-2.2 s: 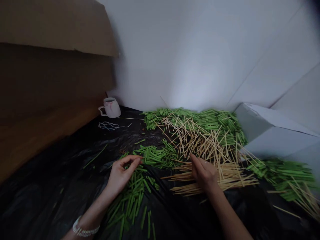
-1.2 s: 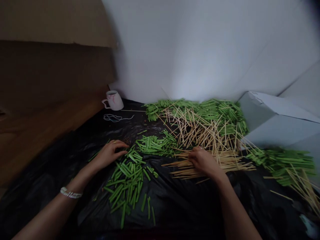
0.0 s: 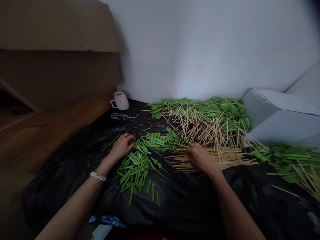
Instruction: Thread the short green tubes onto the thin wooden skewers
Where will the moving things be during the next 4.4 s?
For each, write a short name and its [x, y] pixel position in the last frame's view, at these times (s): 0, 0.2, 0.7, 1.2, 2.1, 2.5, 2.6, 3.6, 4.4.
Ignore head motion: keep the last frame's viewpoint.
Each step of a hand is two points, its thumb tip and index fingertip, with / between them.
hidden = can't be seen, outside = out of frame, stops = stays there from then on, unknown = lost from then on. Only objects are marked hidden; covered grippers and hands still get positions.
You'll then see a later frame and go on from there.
thin wooden skewer: hidden [184, 146] [181, 144] [220, 137] [203, 133] [208, 130] [208, 130] [172, 147] [172, 151]
small bunch of wooden skewers: hidden hidden [202, 192] [202, 192] [202, 192] [210, 185] [210, 183] hidden hidden
left hand: [135, 143]/[136, 142] [136, 141]/[136, 141] [136, 141]/[135, 141] [135, 141]/[135, 141] [157, 143]/[156, 142] [210, 200]/[200, 181] [208, 196]/[201, 182] [165, 150]/[164, 146] [128, 174]/[129, 169]
right hand: [190, 153]/[189, 157] [187, 151]/[187, 156] [186, 146]/[181, 147] [224, 145]/[232, 135] [205, 140]/[203, 134] [209, 139]/[208, 130] [208, 139]/[207, 130] [189, 148]/[182, 141] [181, 155]/[174, 148]

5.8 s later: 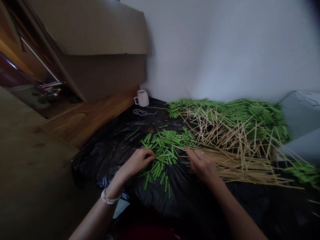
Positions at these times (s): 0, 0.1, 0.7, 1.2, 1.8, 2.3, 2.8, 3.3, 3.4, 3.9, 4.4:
left hand: [155, 157]/[156, 160] [156, 165]/[155, 166] [157, 154]/[158, 150] [157, 174]/[155, 171] [156, 155]/[159, 155] [166, 151]/[167, 152] [173, 138]/[174, 137] [172, 141]/[173, 139] stops

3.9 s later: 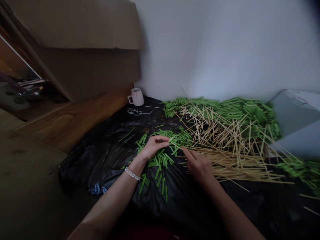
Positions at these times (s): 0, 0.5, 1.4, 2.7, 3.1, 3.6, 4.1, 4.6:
short green tube: [170, 139] [170, 140] [170, 139] [181, 143] [178, 145] [179, 145] [178, 146] [177, 148]
left hand: [170, 145]/[170, 140] [169, 143]/[169, 139] [168, 143]/[167, 140] [175, 155]/[174, 154] [165, 138]/[166, 136] [166, 139]/[168, 137] [167, 141]/[168, 139] [168, 142]/[168, 140]

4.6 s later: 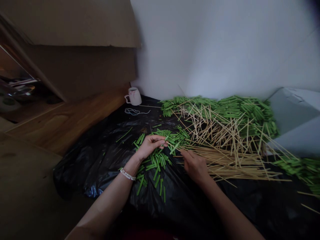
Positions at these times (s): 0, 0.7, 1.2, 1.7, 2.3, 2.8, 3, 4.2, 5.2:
short green tube: [166, 139] [166, 141] [167, 142] [170, 144] [174, 143] [173, 144] stops
left hand: [166, 142]/[166, 140] [165, 143]/[166, 142] [167, 144]/[167, 144] [170, 148]/[170, 148] [161, 136]/[158, 142] [160, 147]/[158, 148] [162, 139]/[162, 140] [162, 139]/[166, 140] [164, 142]/[165, 142]

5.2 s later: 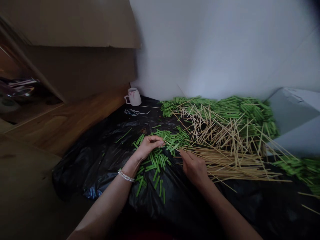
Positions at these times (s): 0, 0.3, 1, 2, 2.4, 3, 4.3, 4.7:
short green tube: [164, 142] [164, 143] [166, 143] [173, 141] [171, 143] [169, 144] stops
short green tube: hidden hidden hidden hidden [161, 137] [164, 139] [165, 141] [165, 143]
left hand: [164, 142]/[164, 142] [164, 144]/[164, 144] [165, 142]/[165, 141] [162, 150]/[162, 147] [161, 138]/[161, 136] [162, 140]/[164, 137] [163, 141]/[164, 139] [165, 144]/[166, 143]

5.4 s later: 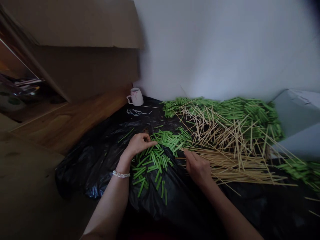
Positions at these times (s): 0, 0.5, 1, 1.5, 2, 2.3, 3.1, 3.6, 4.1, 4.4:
thin wooden skewer: [183, 150] [182, 151] [181, 152] [180, 152] [181, 152] [181, 153] [178, 140] [178, 133] hidden hidden
short green tube: [179, 147] [178, 147] [176, 149] [175, 150] [176, 149] [176, 150] [162, 134] [158, 128] hidden hidden
short green tube: [175, 145] [174, 145] [173, 147] [172, 147] [173, 147] [173, 148] [158, 132] [153, 127] hidden hidden
short green tube: [173, 143] [172, 144] [170, 145] [170, 146] [170, 145] [170, 147] [156, 131] [151, 126] hidden hidden
short green tube: [171, 142] [170, 142] [168, 144] [168, 145] [168, 144] [168, 145] [154, 130] [149, 125] hidden hidden
short green tube: [155, 143] [160, 139] [163, 141] [164, 143] [165, 142] [166, 144] [153, 128] [147, 124] hidden hidden
left hand: [156, 143]/[150, 145] [162, 140]/[163, 136] [163, 141]/[166, 139] [164, 143]/[165, 141] [165, 144]/[165, 141] [166, 147]/[166, 145] [156, 133]/[155, 132] [150, 130]/[149, 128] [149, 129]/[151, 127] [150, 130]/[152, 127]
right hand: [189, 156]/[183, 150] [188, 157]/[182, 150] [186, 158]/[180, 152] [186, 159]/[180, 153] [187, 158]/[180, 152] [187, 159]/[180, 153] [198, 153]/[192, 143] [213, 147]/[207, 137] [215, 139]/[212, 141] [213, 140]/[212, 137]

